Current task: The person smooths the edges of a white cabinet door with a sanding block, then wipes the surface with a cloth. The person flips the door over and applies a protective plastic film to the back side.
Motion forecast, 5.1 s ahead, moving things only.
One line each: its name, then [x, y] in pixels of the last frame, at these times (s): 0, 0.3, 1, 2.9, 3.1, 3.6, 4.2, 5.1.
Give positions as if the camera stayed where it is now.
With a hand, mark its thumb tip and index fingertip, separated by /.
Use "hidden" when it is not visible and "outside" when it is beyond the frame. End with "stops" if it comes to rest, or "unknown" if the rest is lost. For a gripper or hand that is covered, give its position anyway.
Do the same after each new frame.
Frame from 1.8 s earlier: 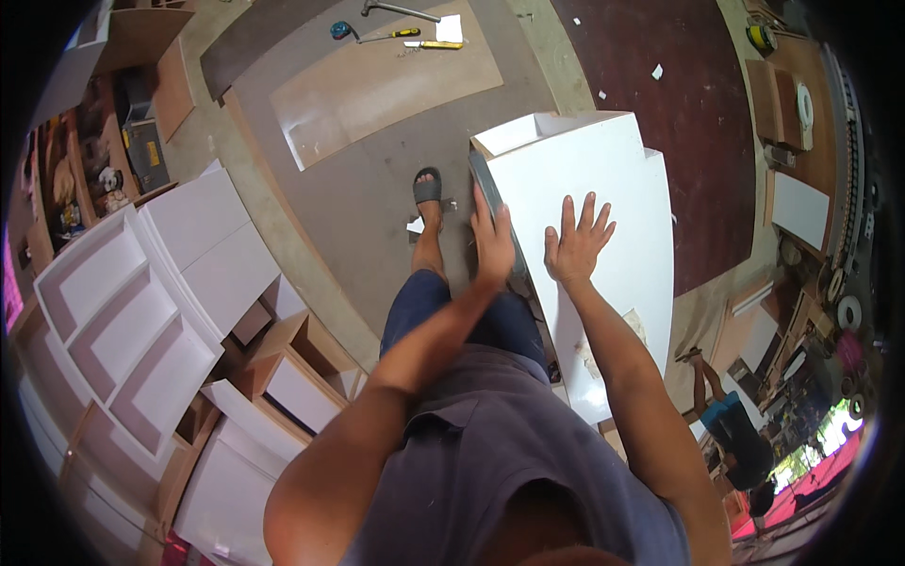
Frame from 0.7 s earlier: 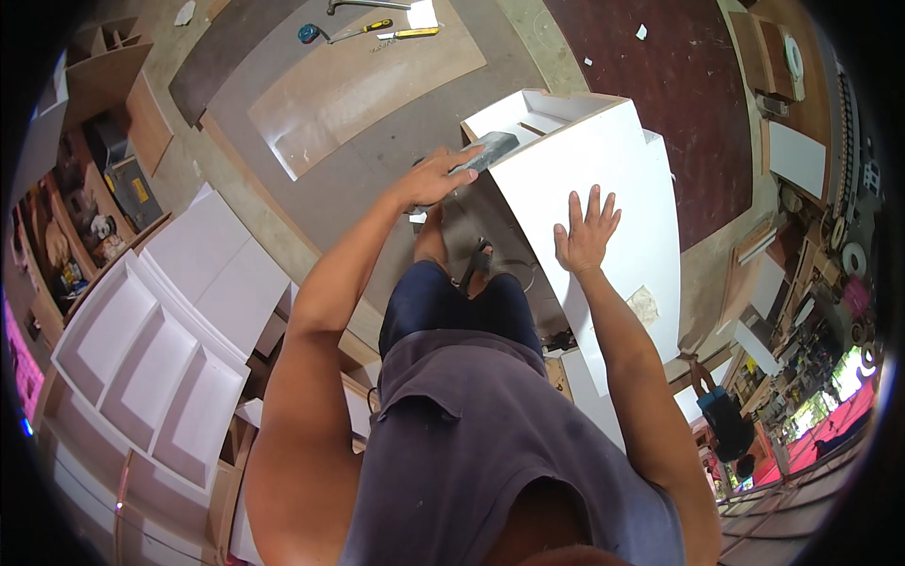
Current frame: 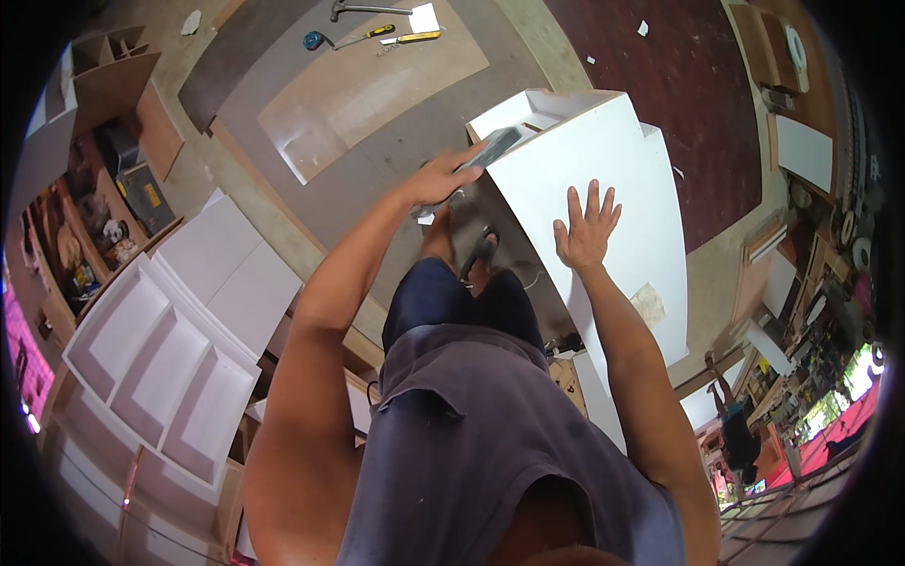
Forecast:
grey sanding block: [468, 170] [427, 191] [527, 246] [359, 92] stops
long curled edge-banding strip: hidden hidden hidden hidden hidden [311, 341] [243, 363] [319, 350]
white laminate scrap with tangled trimmings: [426, 218] [426, 218] [426, 218] [426, 218] [426, 218] [426, 218] [426, 218] [489, 286]
left hand: [476, 172]/[480, 146] [441, 196]/[447, 167] [536, 244]/[503, 222] [333, 311]/[319, 310] [353, 326]/[342, 329] [310, 370]/[305, 365] [223, 378]/[214, 366] [302, 347]/[295, 328]

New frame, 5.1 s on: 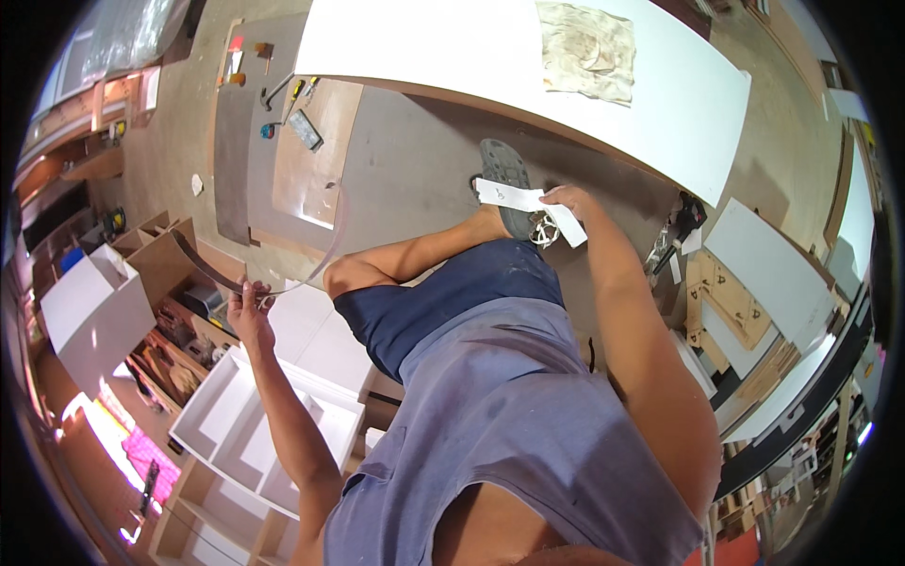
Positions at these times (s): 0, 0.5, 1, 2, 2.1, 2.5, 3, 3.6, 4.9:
stained cream cloth: [587, 52] [587, 52] [587, 52] [587, 48] [573, 51] [434, 54] [694, 209] [693, 153] outside
long curled edge-banding strip: [276, 293] [334, 266] [444, 262] hidden hidden hidden hidden hidden hidden
white laminate scrap with tangled trimmings: [533, 204] [564, 210] [572, 288] [609, 257] stops
left hand: [245, 284]/[244, 276] [307, 247]/[301, 232] [427, 224]/[425, 200] [618, 62]/[607, 29] [603, 77]/[600, 40] [484, 53]/[442, 25] [701, 244]/[707, 244] [701, 179]/[719, 173] outside
right hand: [538, 201]/[540, 200] [570, 197]/[572, 194] [595, 309]/[601, 304] [598, 292]/[600, 290] [624, 290]/[623, 287] [575, 327]/[567, 329] [657, 285]/[653, 281] [627, 319]/[620, 318] [707, 97]/[717, 97]

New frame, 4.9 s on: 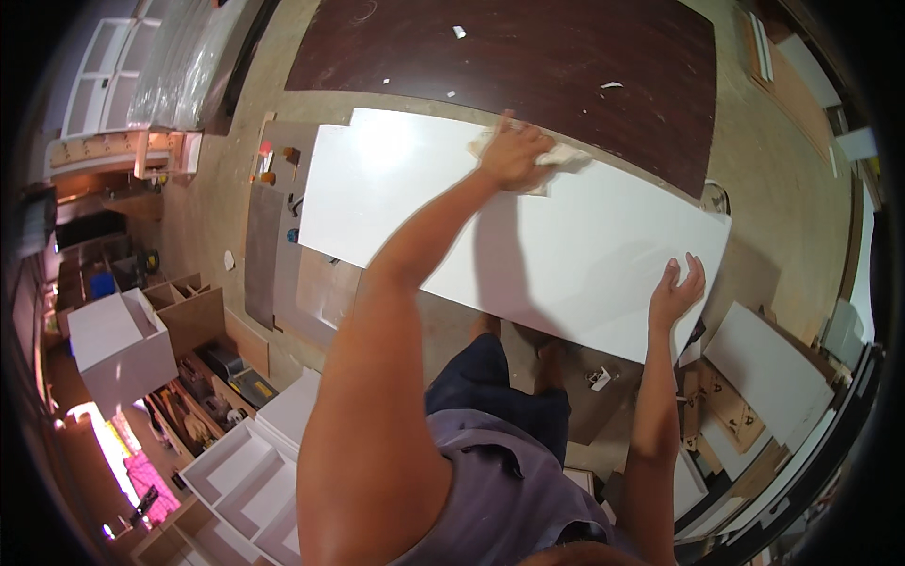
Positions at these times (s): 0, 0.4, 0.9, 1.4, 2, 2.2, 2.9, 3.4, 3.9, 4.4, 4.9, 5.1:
stained cream cloth: [529, 156] [307, 118] [292, 173] [306, 210] [329, 209] [332, 185] [675, 340] [660, 343] [402, 251] [370, 211] [368, 122] [457, 136]
left hand: [551, 168]/[551, 144] [344, 136]/[333, 121] [336, 180]/[321, 164] [342, 220]/[317, 203] [336, 220]/[322, 195] [364, 183]/[337, 165] [667, 368]/[678, 348] [651, 371]/[680, 353] [405, 271]/[420, 249] [384, 215]/[360, 184] [383, 101]/[375, 98] [499, 128]/[491, 114]
right hand: [673, 263]/[687, 257] [638, 219]/[664, 215] [641, 221]/[667, 217] [642, 219]/[669, 214] [631, 221]/[660, 215] [628, 221]/[656, 218] [689, 381]/[686, 380] [686, 355]/[678, 353] [682, 312]/[701, 315] [667, 303]/[703, 319] [661, 302]/[698, 328] [657, 302]/[692, 327]

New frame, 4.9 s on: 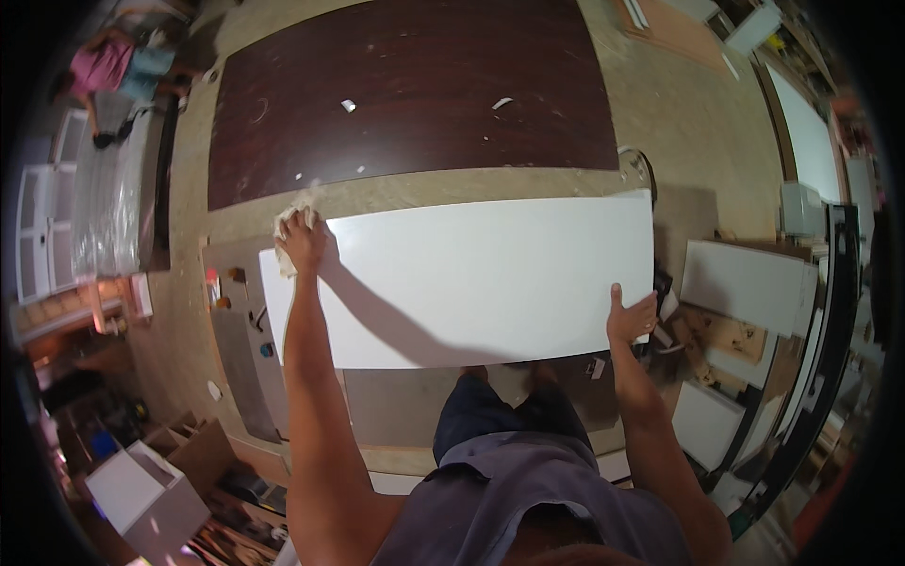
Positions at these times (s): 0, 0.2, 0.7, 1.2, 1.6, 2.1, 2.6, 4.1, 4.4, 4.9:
stained cream cloth: [298, 235] [354, 231] [543, 196] [574, 238] [474, 284] [356, 338] [304, 400] [320, 367] stops
left hand: [305, 213]/[297, 210] [414, 205]/[403, 194] [637, 201]/[625, 190] [636, 286]/[652, 265] [493, 354]/[511, 328] [339, 437]/[314, 425] [264, 460]/[267, 447] outside outside outside
right hand: [614, 289]/[657, 294] [610, 291]/[651, 296] [609, 290]/[648, 292] [645, 298]/[650, 293] [647, 386]/[644, 392] [515, 378]/[512, 364] [311, 459]/[323, 451] unknown

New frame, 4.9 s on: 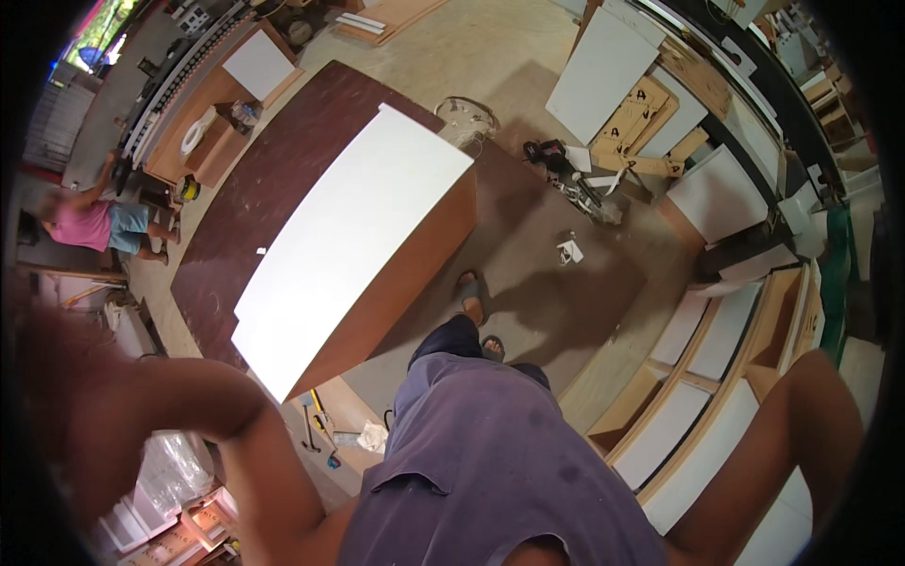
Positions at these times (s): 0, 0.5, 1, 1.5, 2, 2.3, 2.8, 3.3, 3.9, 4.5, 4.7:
tall white laminated cabinet: [361, 255] [361, 255] [361, 255] [361, 255] [371, 277] [375, 279] [363, 268] [310, 298] [263, 322] [254, 338] [259, 339]
left hand: [232, 394]/[211, 373] [412, 244]/[381, 228] [414, 234]/[386, 233] [453, 196]/[469, 212] [478, 215]/[476, 203] [473, 212]/[465, 208] [448, 209]/[436, 211] [321, 325]/[310, 325] [173, 443]/[186, 444] [181, 470]/[183, 465] [185, 472]/[184, 462]
right hand: [829, 327]/[834, 262] [622, 160]/[622, 150] [461, 105]/[464, 105] [412, 115]/[403, 117] [404, 130]/[382, 140] [402, 133]/[391, 144] [388, 131]/[375, 138] [234, 194]/[253, 199] [135, 323]/[159, 326] [148, 329]/[167, 330] [167, 312]/[182, 311]

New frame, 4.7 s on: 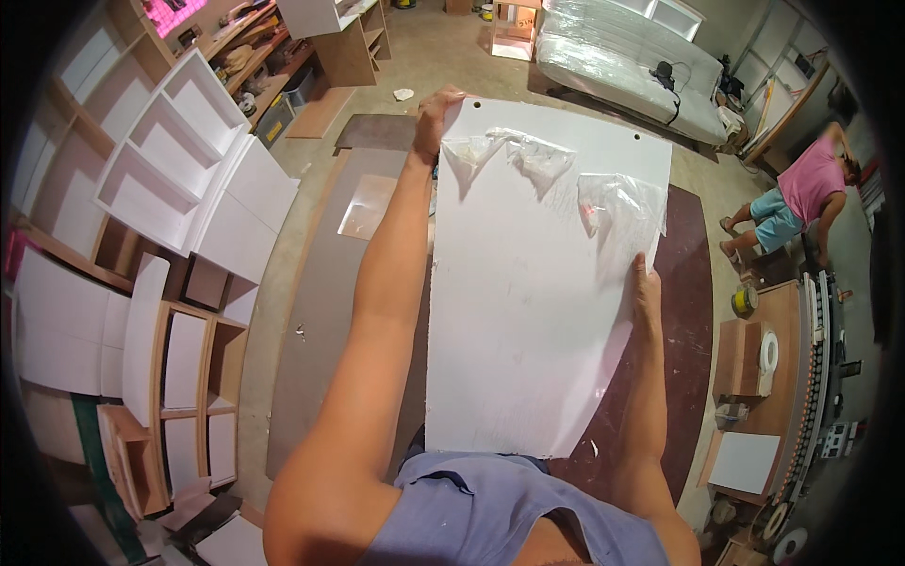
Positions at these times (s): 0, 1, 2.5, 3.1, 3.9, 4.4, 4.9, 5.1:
tall white laminated cabinet: [537, 276] [504, 389] [443, 557] outside [445, 495] [459, 408] [456, 442] [453, 437]
left hand: [451, 93]/[467, 101] [354, 246]/[375, 242] [270, 548]/[285, 543] outside [355, 501]/[352, 466] [366, 433]/[366, 410] [342, 456]/[365, 448] [345, 444]/[361, 430]
right hand: [637, 253]/[625, 260] [609, 422]/[609, 394] outside outside [531, 497]/[569, 480] [540, 360]/[578, 351] [548, 495]/[530, 473] [506, 499]/[504, 486]

